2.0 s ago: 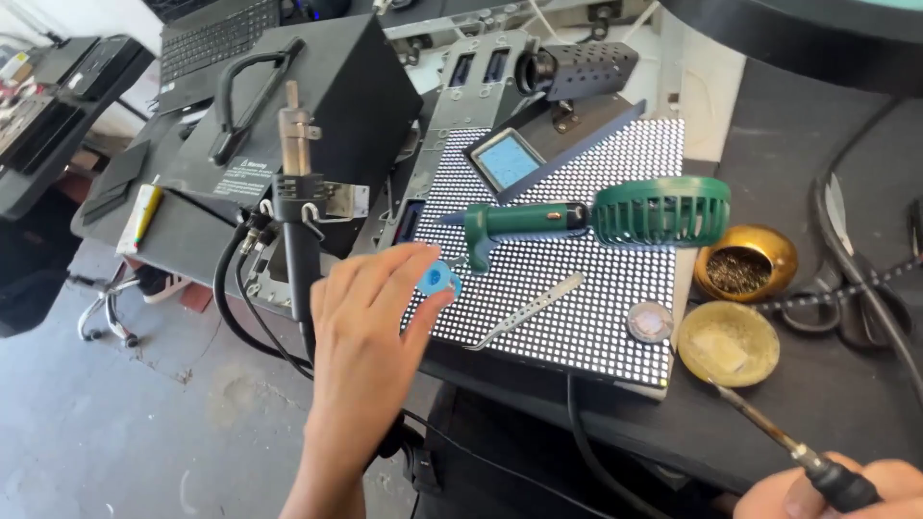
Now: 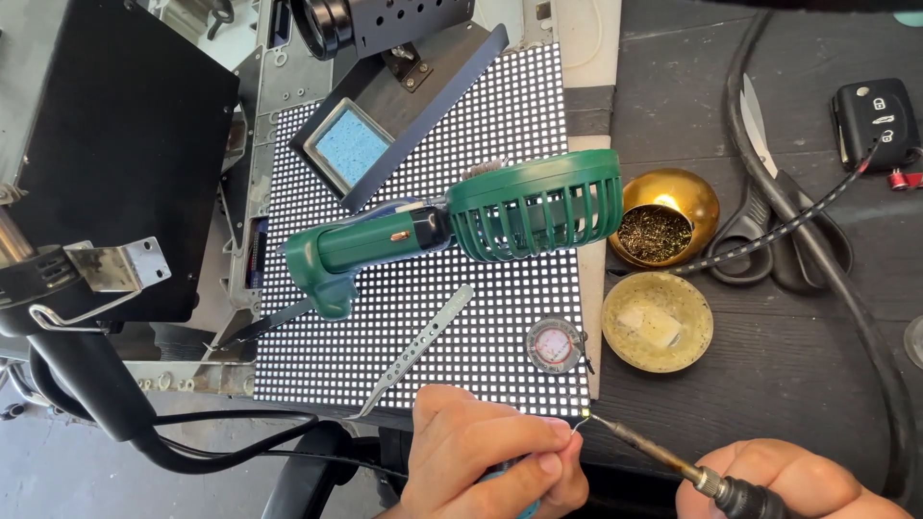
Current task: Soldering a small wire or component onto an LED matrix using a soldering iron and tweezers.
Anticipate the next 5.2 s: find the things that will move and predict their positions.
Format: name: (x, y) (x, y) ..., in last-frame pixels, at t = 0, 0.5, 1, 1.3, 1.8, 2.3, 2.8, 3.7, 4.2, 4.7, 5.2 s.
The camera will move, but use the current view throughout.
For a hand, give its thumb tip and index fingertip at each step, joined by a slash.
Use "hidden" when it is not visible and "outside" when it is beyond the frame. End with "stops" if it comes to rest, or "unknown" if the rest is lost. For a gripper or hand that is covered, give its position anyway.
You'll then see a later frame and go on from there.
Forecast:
left hand: (572, 438)/(553, 463) (576, 436)/(560, 459) (573, 437)/(559, 463) (564, 439)/(538, 465) (556, 448)/(545, 442) (556, 434)/(551, 438) (566, 439)/(560, 433) (563, 432)/(564, 426) (554, 437)/(555, 430) (555, 435)/(557, 428) (563, 441)/(562, 426)

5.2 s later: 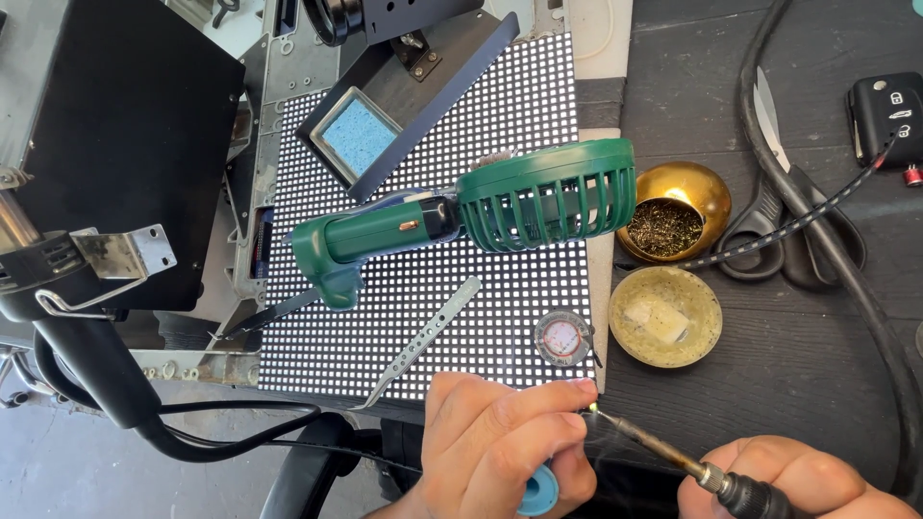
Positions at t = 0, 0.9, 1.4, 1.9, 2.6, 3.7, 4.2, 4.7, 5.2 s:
right hand: (711, 479)/outside (730, 473)/outside (712, 473)/outside (716, 481)/outside (715, 468)/outside (725, 468)/outside (722, 468)/outside (727, 469)/outside (719, 468)/outside

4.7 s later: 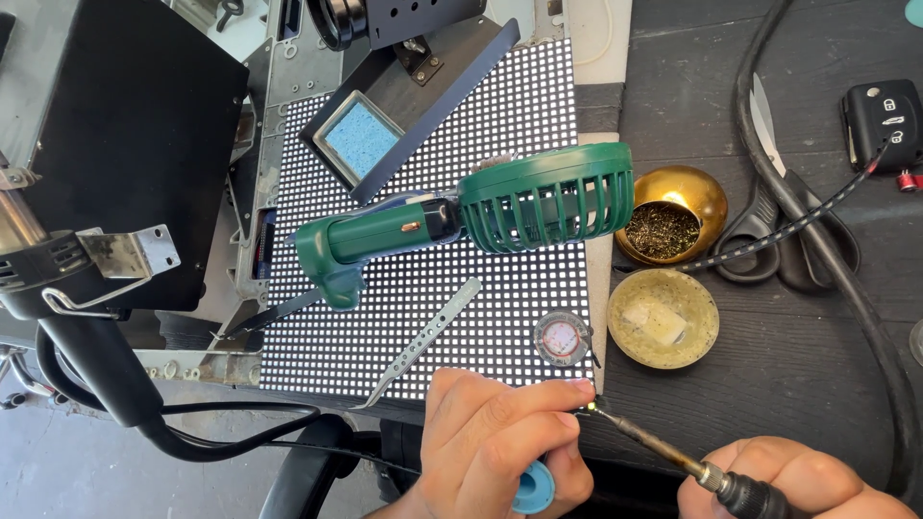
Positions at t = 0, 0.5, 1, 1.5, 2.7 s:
right hand: (726, 469)/outside (718, 467)/outside (704, 480)/outside (708, 478)/outside (764, 471)/outside

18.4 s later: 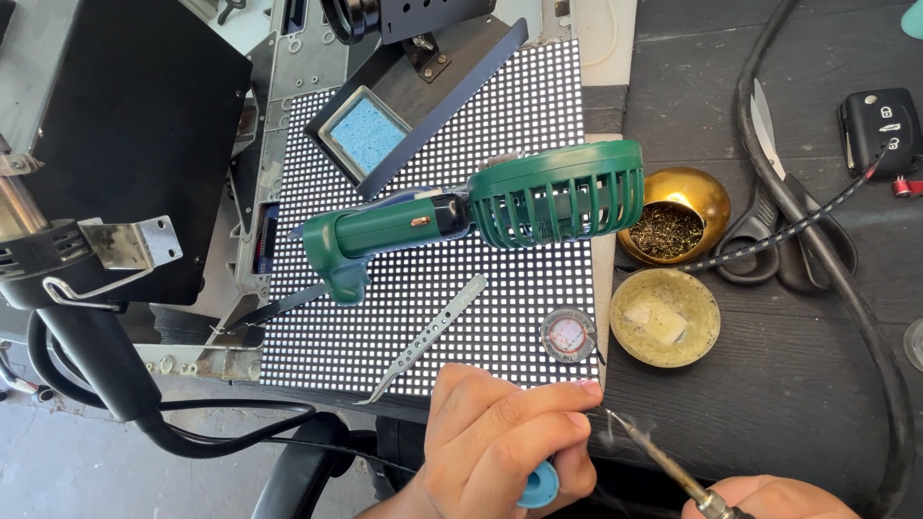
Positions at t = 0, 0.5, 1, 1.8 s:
soldering iron: (714, 506) (756, 441) (677, 359) (703, 361)
blue solder wire spool: (537, 484) (515, 503) outside outside
left hand: (576, 424)/(574, 423) (561, 445)/(555, 438) (505, 461)/(498, 481) (494, 467)/(476, 491)
right hand: outside (758, 485)/(757, 508) (640, 345)/(608, 356) (677, 379)/(643, 382)

